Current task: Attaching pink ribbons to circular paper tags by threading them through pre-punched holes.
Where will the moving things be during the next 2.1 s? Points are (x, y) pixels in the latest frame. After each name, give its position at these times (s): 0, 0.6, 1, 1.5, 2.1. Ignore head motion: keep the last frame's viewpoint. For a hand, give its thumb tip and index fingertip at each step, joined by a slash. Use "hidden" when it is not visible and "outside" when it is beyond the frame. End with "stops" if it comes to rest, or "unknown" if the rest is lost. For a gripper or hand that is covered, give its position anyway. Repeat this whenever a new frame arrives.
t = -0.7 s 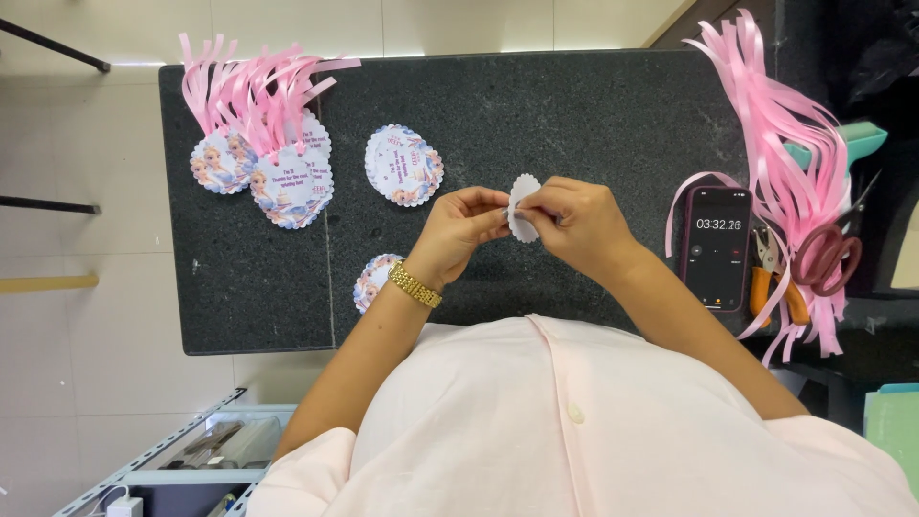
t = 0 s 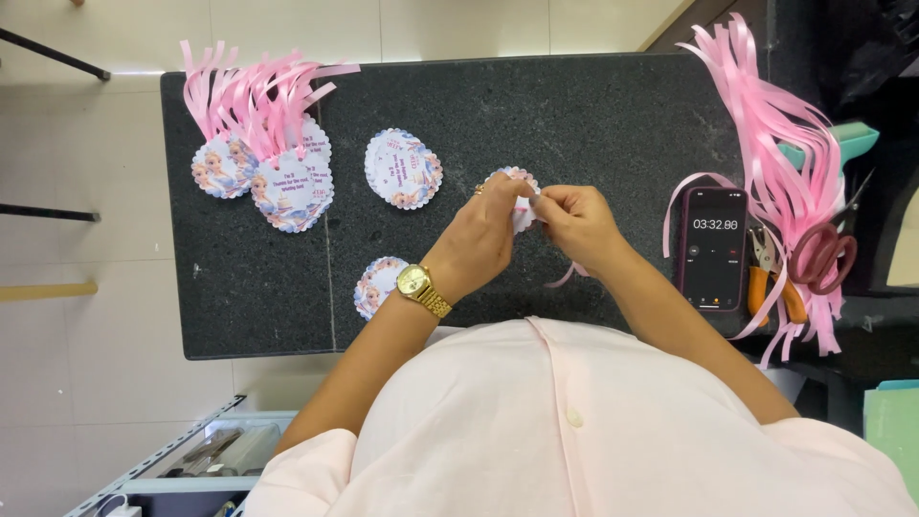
round scalloped printed paper tag: (514, 197) (508, 176) (505, 177) (506, 171) (495, 175)
pink ribbon strand: (526, 211) (510, 199) (502, 194) (507, 193) (499, 194)
left hand: (505, 210)/(528, 190) (514, 197)/(506, 193) (509, 197)/(502, 180) (507, 197)/(500, 178) (501, 196)/(495, 180)
right hand: (533, 199)/(529, 217) (532, 196)/(524, 227) (522, 202)/(510, 215) (528, 199)/(515, 217) (512, 211)/(503, 201)

